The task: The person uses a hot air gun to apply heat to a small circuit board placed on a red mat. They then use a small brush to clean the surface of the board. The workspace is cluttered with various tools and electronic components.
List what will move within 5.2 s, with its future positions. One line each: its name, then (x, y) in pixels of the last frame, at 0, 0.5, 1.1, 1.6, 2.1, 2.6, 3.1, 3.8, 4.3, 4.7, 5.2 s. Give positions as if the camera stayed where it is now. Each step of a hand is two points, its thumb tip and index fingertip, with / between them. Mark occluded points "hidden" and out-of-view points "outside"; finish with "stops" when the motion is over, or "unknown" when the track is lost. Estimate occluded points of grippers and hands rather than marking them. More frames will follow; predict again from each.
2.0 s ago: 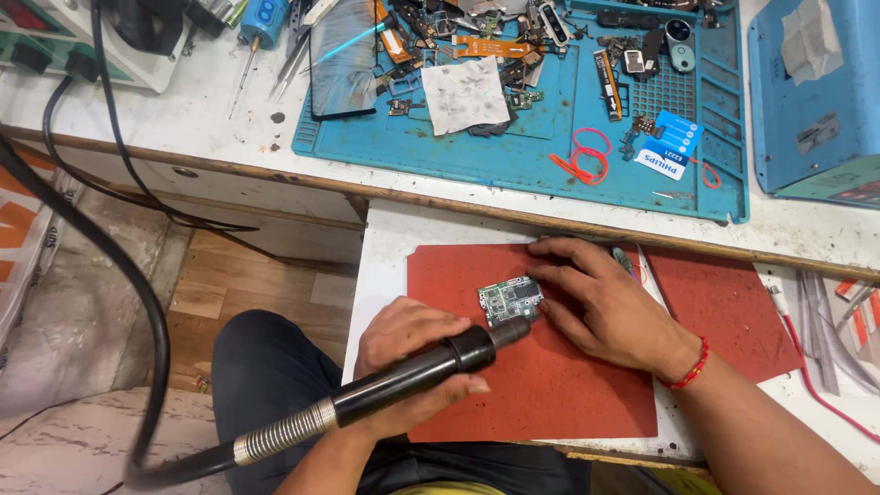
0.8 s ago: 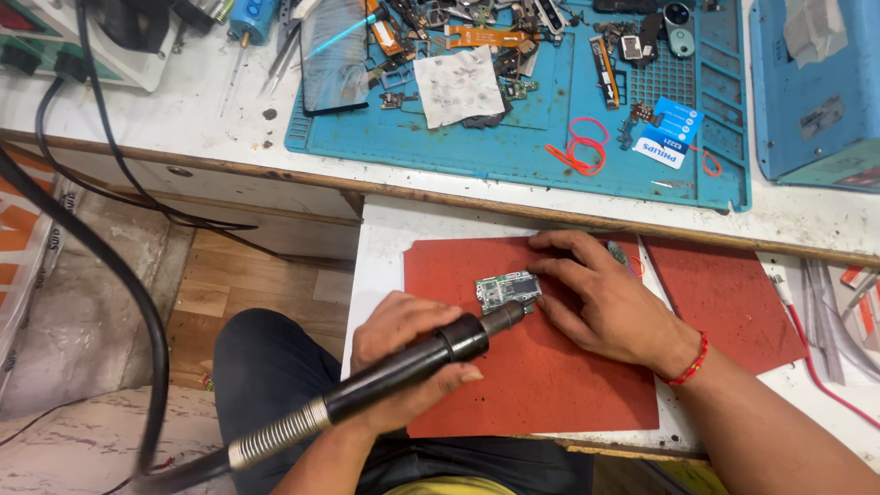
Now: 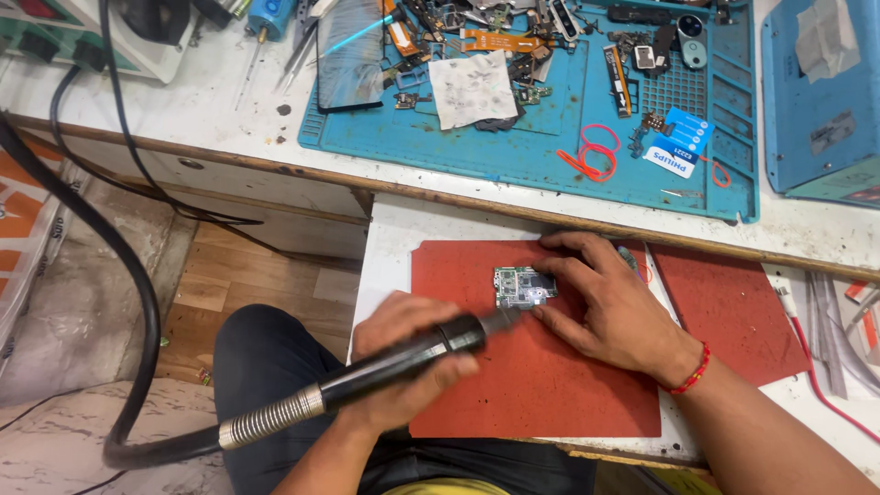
black hot air gun: (393, 367) (386, 361) (364, 340) (364, 341) (365, 339) (364, 339) (369, 345) (359, 331) (360, 335) (354, 352) (378, 367)
small green circuit board: (525, 287) (524, 287) (525, 286) (524, 288) (524, 288) (522, 289) (520, 291) (507, 294) (500, 304) (494, 306) (498, 313)
left hand: (474, 371)/(458, 315) (466, 355)/(444, 305) (432, 309)/(418, 284) (435, 312)/(418, 280) (433, 313)/(416, 283) (432, 315)/(412, 280) (442, 326)/(425, 288) (423, 319)/(424, 291) (429, 333)/(422, 290) (429, 359)/(427, 310) (456, 375)/(451, 330)
right hand: (541, 312)/(536, 264) (543, 311)/(535, 262) (547, 311)/(536, 261) (547, 312)/(535, 262) (547, 312)/(536, 262) (545, 313)/(535, 263) (548, 312)/(533, 259) (538, 310)/(540, 270) (528, 319)/(533, 275) (528, 318)/(523, 282) (534, 332)/(529, 287)

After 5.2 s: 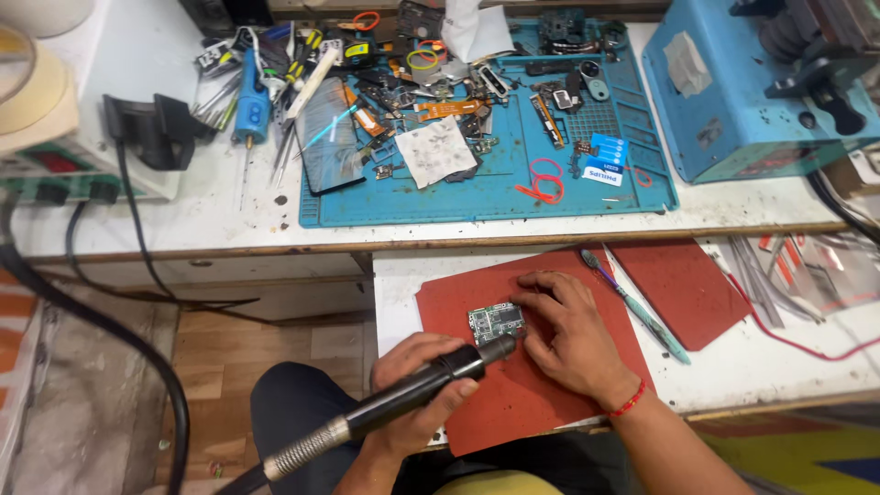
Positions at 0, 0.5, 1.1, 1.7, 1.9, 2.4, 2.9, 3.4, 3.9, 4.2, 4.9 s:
black hot air gun: (410, 393) (400, 381) (403, 378) (402, 374) (399, 374) (403, 369) (392, 375) (408, 389) (413, 388) (409, 382) (411, 390)
left hand: (477, 383)/(462, 348) (461, 365)/(449, 335) (466, 360)/(447, 329) (460, 347)/(437, 318) (458, 351)/(437, 324) (461, 348)/(439, 315) (453, 358)/(436, 327) (476, 387)/(460, 346) (479, 392)/(467, 347) (473, 375)/(454, 338) (477, 395)/(463, 351)
right hand: (530, 333)/(516, 297) (533, 326)/(524, 291) (531, 322)/(523, 288) (529, 322)/(524, 292) (528, 321)/(521, 291) (528, 322)/(517, 289) (531, 314)/(523, 286) (518, 333)/(515, 289) (530, 317)/(525, 284) stops

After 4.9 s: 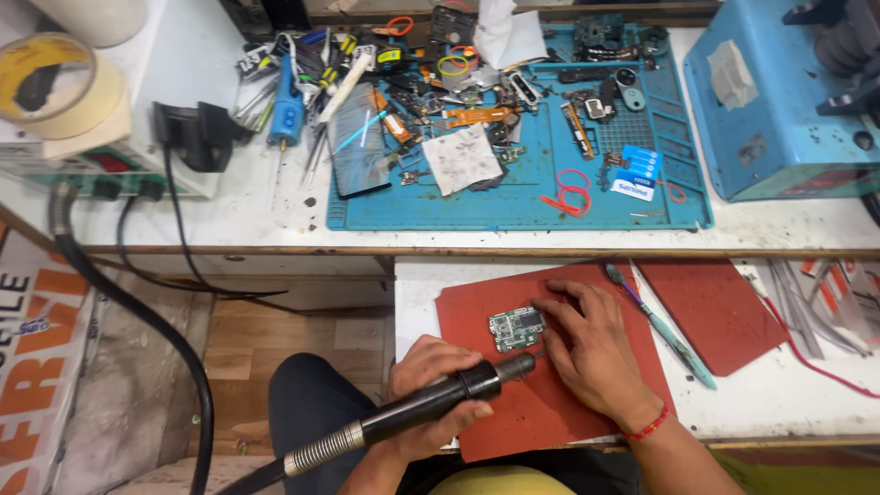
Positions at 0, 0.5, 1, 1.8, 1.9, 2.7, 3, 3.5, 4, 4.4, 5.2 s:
black hot air gun: (424, 401) (418, 388) (416, 387) (410, 380) (426, 395) (425, 398) (415, 382) (420, 386) (408, 380) (421, 395) (423, 393)
left hand: (490, 412)/(478, 365) (483, 381)/(466, 346) (479, 379)/(462, 345) (466, 357)/(443, 328) (489, 398)/(472, 351) (493, 400)/(475, 352) (475, 366)/(449, 333) (483, 376)/(458, 336) (468, 359)/(445, 328) (481, 387)/(464, 346) (489, 390)/(471, 354)

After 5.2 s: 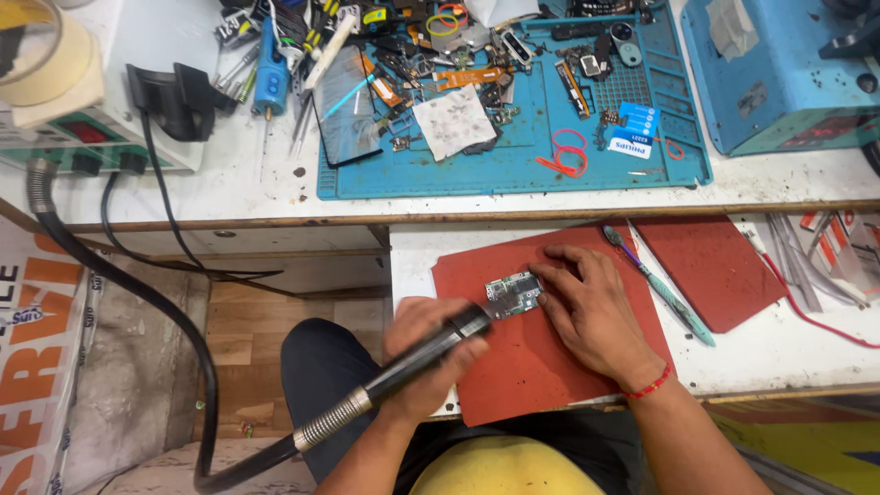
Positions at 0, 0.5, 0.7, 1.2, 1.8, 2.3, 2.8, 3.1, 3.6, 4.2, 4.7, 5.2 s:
black hot air gun: (421, 356) (418, 353) (420, 359) (420, 362) (403, 344) (391, 353) (396, 352) (406, 358) (413, 358) (407, 346) (399, 345) (403, 358)
small green circuit board: (514, 294) (512, 293) (513, 291) (510, 290) (513, 292) (518, 286) (530, 279) (530, 279) (527, 284) (516, 298) stops
left hand: (488, 350)/(469, 317) (480, 341)/(460, 308) (489, 355)/(468, 314) (479, 348)/(460, 314) (461, 327)/(441, 296) (447, 325)/(425, 299) (459, 338)/(445, 308) (473, 353)/(457, 313) (482, 358)/(465, 317) (469, 328)/(445, 297) (454, 321)/(433, 293) (470, 360)/(459, 316)
right hand: (543, 298)/(534, 263) (541, 297)/(533, 264) (544, 296)/(533, 263) (540, 297)/(531, 264) (541, 299)/(534, 267) (540, 307)/(535, 259) (554, 303)/(532, 262) (556, 298)/(546, 252) (558, 292)/(553, 256) (543, 303)/(538, 271) stops

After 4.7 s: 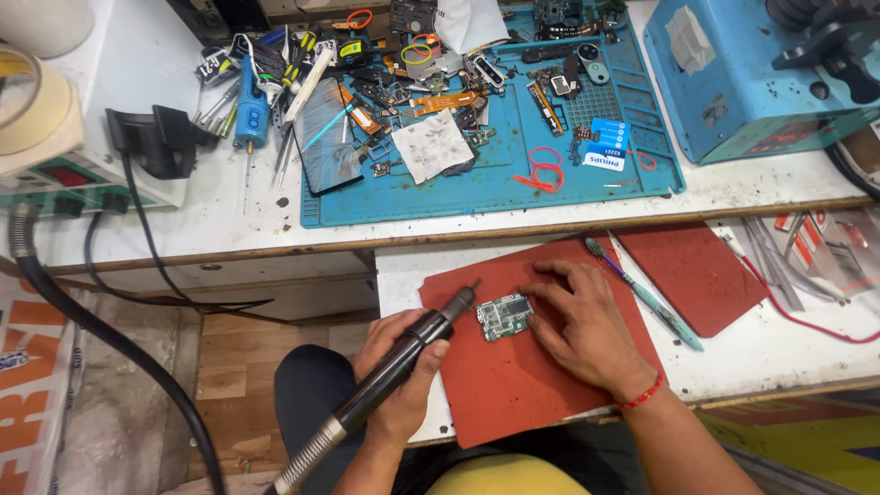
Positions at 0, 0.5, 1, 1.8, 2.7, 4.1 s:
black hot air gun: (390, 371) (396, 385) (406, 389) (394, 376) (404, 385) (421, 382)
left hand: (444, 345)/(422, 316) (462, 383)/(450, 338) (473, 383)/(458, 344) (449, 355)/(423, 330) (469, 372)/(450, 338) (487, 372)/(463, 330)

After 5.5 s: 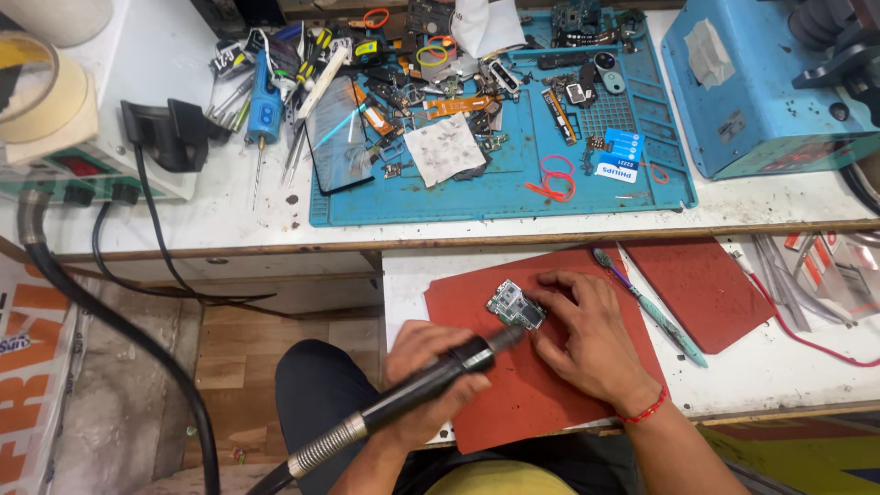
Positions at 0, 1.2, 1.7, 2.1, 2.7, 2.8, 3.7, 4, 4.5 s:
black hot air gun: (421, 386) (411, 375) (421, 377) (412, 365) (432, 383) (411, 363) (389, 380) (397, 382) (426, 404)
left hand: (488, 386)/(466, 340) (468, 367)/(454, 330) (483, 376)/(465, 333) (470, 350)/(447, 316) (499, 388)/(477, 339) (473, 357)/(453, 319) (451, 372)/(437, 335) (461, 377)/(450, 349) (485, 410)/(463, 361)
right hand: (538, 336)/(530, 292) (542, 320)/(535, 285) (539, 320)/(533, 287) (539, 320)/(530, 289) (540, 321)/(529, 290) (539, 321)/(529, 290) (533, 331)/(530, 289) (539, 336)/(529, 294) (485, 408)/(477, 349)

